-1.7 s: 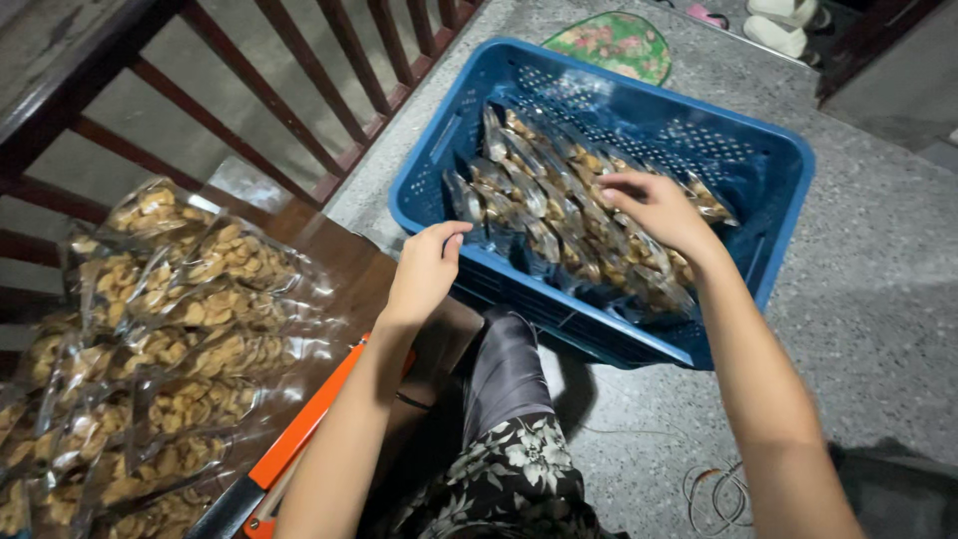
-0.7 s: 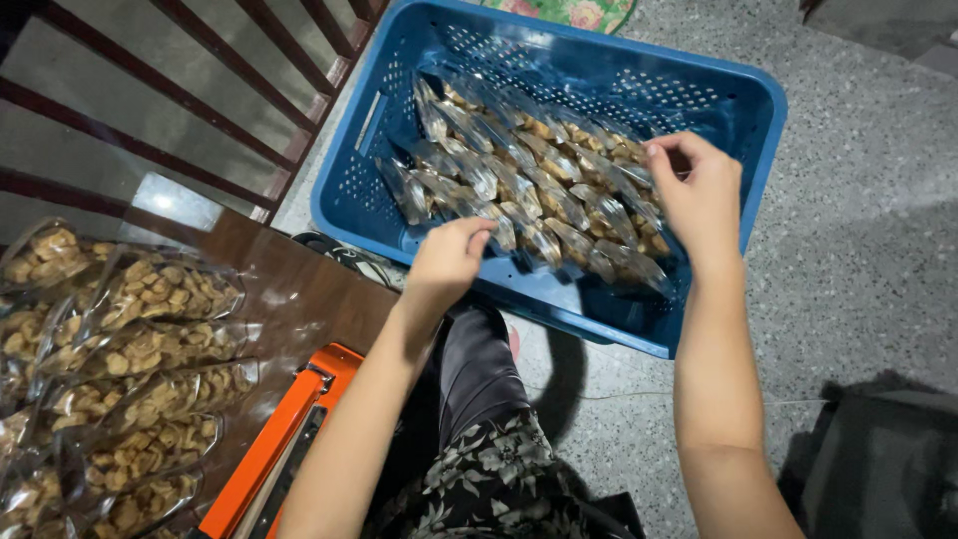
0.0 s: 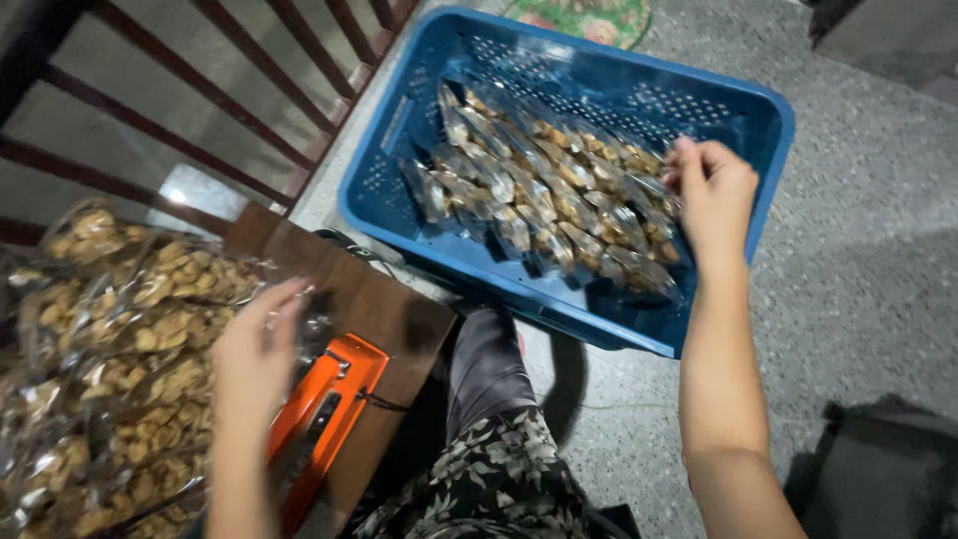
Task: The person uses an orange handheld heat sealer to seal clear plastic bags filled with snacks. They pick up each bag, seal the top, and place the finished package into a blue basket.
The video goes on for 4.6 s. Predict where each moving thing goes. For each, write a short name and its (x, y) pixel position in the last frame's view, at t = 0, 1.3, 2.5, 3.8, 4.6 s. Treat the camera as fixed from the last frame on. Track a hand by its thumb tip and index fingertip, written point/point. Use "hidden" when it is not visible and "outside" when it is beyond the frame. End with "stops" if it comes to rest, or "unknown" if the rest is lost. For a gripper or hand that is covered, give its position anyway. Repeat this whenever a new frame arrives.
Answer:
orange heat sealer: (311, 427) (311, 427) (288, 439) (303, 418) (299, 423)
clear snack bag: (165, 332) outside (355, 460) stops
left hand: (292, 306)/(297, 287) outside (218, 493)/(216, 489) (243, 481)/(237, 460) (239, 485)/(235, 468)
right hand: (683, 142)/(672, 161) outside (376, 445)/(373, 455) (374, 453)/(373, 453) (372, 457)/(373, 454)

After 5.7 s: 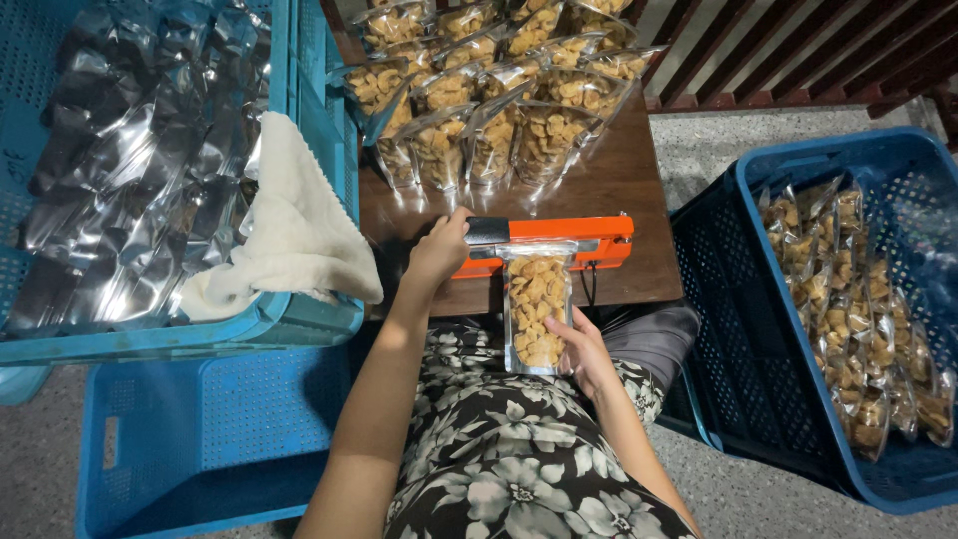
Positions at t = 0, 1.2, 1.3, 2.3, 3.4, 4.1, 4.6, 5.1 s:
orange heat sealer: (531, 244) (561, 239) (561, 239) (561, 239) (561, 239) (561, 239) (547, 241) (542, 243)
clear snack bag: (537, 305) (657, 320) (680, 319) (841, 202) (810, 216) hidden hidden hidden
clear snack bag: (548, 144) (548, 144) (548, 144) (548, 144) (575, 143) (627, 231) (547, 310) (549, 308)
left hand: (464, 228)/(467, 222) (641, 331)/(614, 258) (675, 344)/(646, 247) (804, 209)/(808, 183) (584, 117)/(593, 98) (628, 132)/(647, 101) (486, 223)/(479, 201) (473, 231)/(467, 208)
right hand: (548, 320)/(544, 307) (645, 360)/(649, 328) (653, 363)/(661, 332) (796, 209)/(821, 199) (655, 177)/(653, 159) (606, 252)/(669, 185) (554, 290)/(545, 281) (557, 285)/(550, 269)

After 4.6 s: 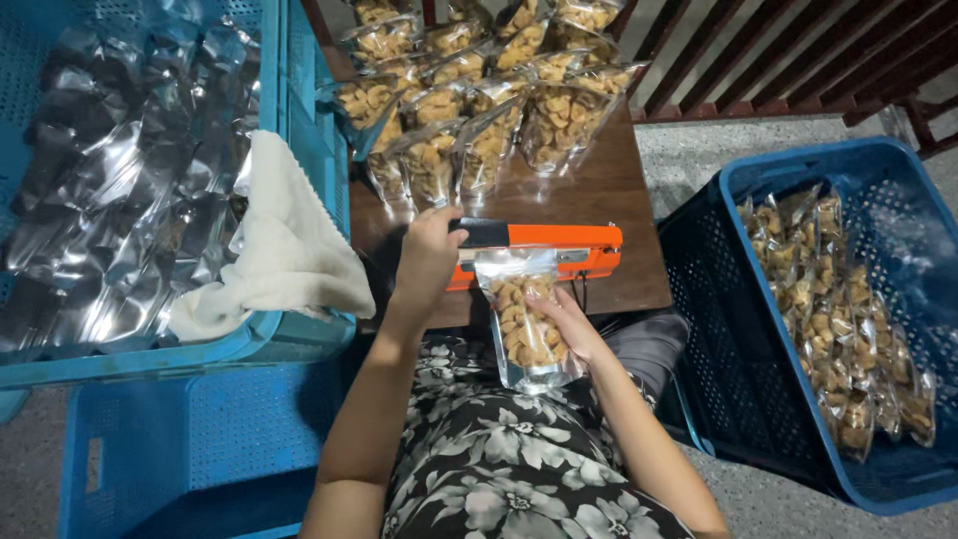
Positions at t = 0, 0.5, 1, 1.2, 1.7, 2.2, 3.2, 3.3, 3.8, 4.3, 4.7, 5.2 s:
clear snack bag: (527, 317) (528, 315) (526, 312) (526, 314) (527, 314) (528, 317) (531, 317) (533, 320) (598, 317) (680, 345) (772, 358) (913, 263)
left hand: (464, 233)/(457, 212) (452, 240)/(445, 219) (445, 239)/(441, 218) (440, 233)/(443, 216) (439, 235)/(442, 220) (438, 235)/(443, 222) (448, 240)/(444, 222) (454, 242)/(446, 223) (585, 324)/(579, 301) (683, 364)/(675, 310) (785, 388)/(793, 322) (854, 237)/(908, 214)
right hand: (532, 298)/(525, 289) (535, 293)/(529, 277) (531, 290)/(528, 274) (531, 291)/(530, 274) (532, 293)/(529, 276) (531, 295)/(530, 279) (537, 295)/(532, 283) (540, 297)/(535, 285) (611, 311)/(610, 281) (759, 341)/(741, 306) (816, 344)/(796, 303) (910, 288)/(948, 264)

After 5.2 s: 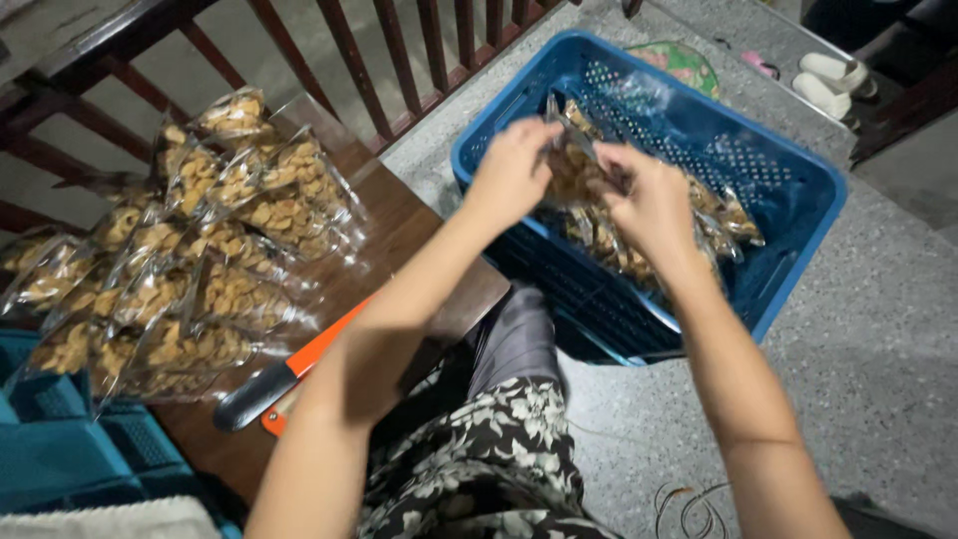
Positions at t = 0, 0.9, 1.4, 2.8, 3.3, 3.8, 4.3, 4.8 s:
orange heat sealer: (304, 374) (304, 374) (304, 374) (304, 374) (337, 357) (353, 350) stops
clear snack bag: (573, 168) (513, 201) (513, 189) stops
clear snack bag: (239, 299) (239, 299) (239, 299) (408, 400) (406, 391) stops
left hand: (544, 164)/(559, 124) (501, 193)/(504, 187) (315, 218)/(295, 194) (247, 385)/(228, 371) (271, 386)/(260, 380) (284, 380)/(273, 376) (285, 379)/(277, 376) (287, 378)/(281, 377)
right hand: (593, 183)/(597, 150) (530, 193)/(528, 181) (432, 260)/(421, 244) (376, 399)/(387, 383) (372, 388)/(387, 365) stops

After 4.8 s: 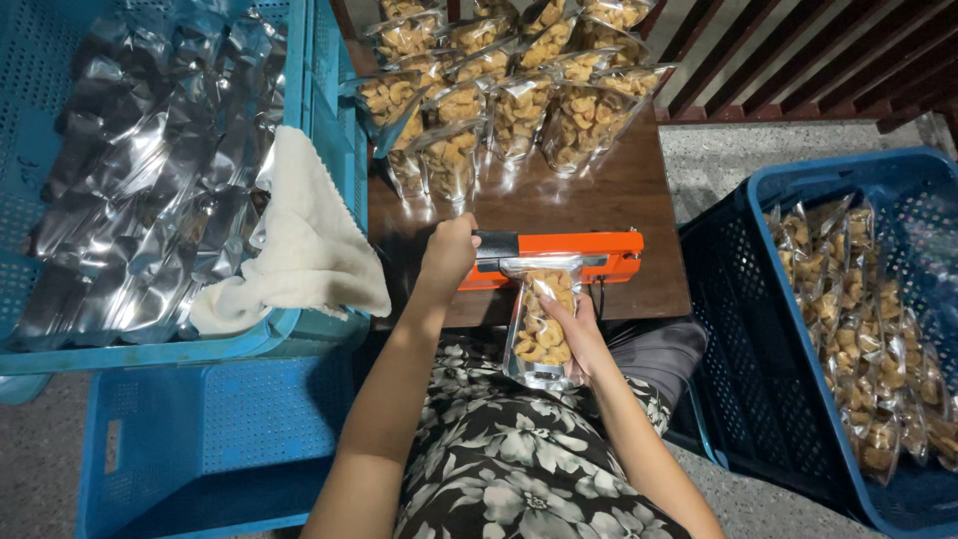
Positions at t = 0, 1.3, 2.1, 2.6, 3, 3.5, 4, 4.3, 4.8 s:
orange heat sealer: (543, 259) (609, 267) stops
clear snack bag: (543, 322) (581, 332) outside (876, 334) (791, 311) (794, 314) (857, 311) hidden hidden
clear snack bag: (518, 118) (518, 118) (518, 118) (518, 118) (518, 118) (518, 118) (518, 118) (546, 129) (565, 128)
left hand: (478, 236)/(473, 232) (514, 252)/(493, 225) (919, 279)/outside (846, 305)/(875, 301) (777, 292)/(780, 295) (789, 290)/(797, 290) (640, 156)/(656, 121) (548, 128)/(547, 94) (575, 80)/(590, 69)
right hand: (547, 297)/(560, 292) (599, 315)/(590, 302) outside (898, 375)/(911, 370) (773, 321)/(788, 312) (779, 314)/(770, 313) (710, 237)/(710, 225) (624, 185)/(630, 167) (609, 178)/(644, 133)

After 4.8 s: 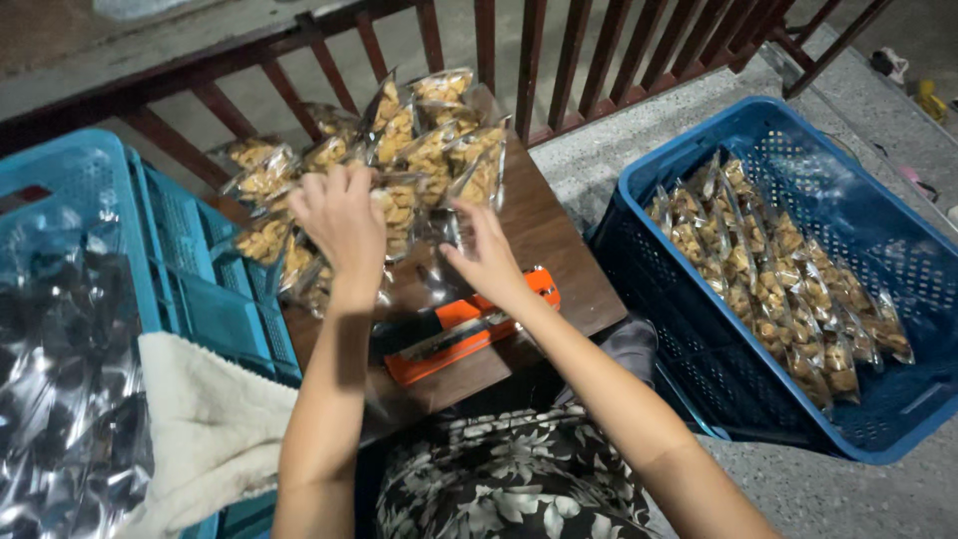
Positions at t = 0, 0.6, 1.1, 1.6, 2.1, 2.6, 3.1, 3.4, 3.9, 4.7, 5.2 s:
clear snack bag: (392, 222) (479, 381) (483, 393) (487, 392) (487, 389) (486, 393) (485, 393) (487, 397) (554, 397) (914, 314) (747, 324)
left hand: (368, 189)/(375, 177) (411, 317)/(401, 295) (393, 349)/(387, 335) (389, 351)/(383, 337) (384, 342)/(385, 328) (386, 346)/(386, 331) (387, 346)/(386, 332) (384, 350)/(381, 332) (509, 334)/(498, 303) (928, 288)/(956, 278) (747, 317)/(749, 319)
right hand: (445, 249)/(456, 201) (487, 402)/(490, 336) (485, 389)/(487, 366) (482, 388)/(495, 362) (483, 387)/(496, 359) (481, 389)/(496, 361) (481, 389)/(495, 360) (486, 394)/(492, 367) (569, 406)/(562, 367) outside (736, 332)/(750, 322)

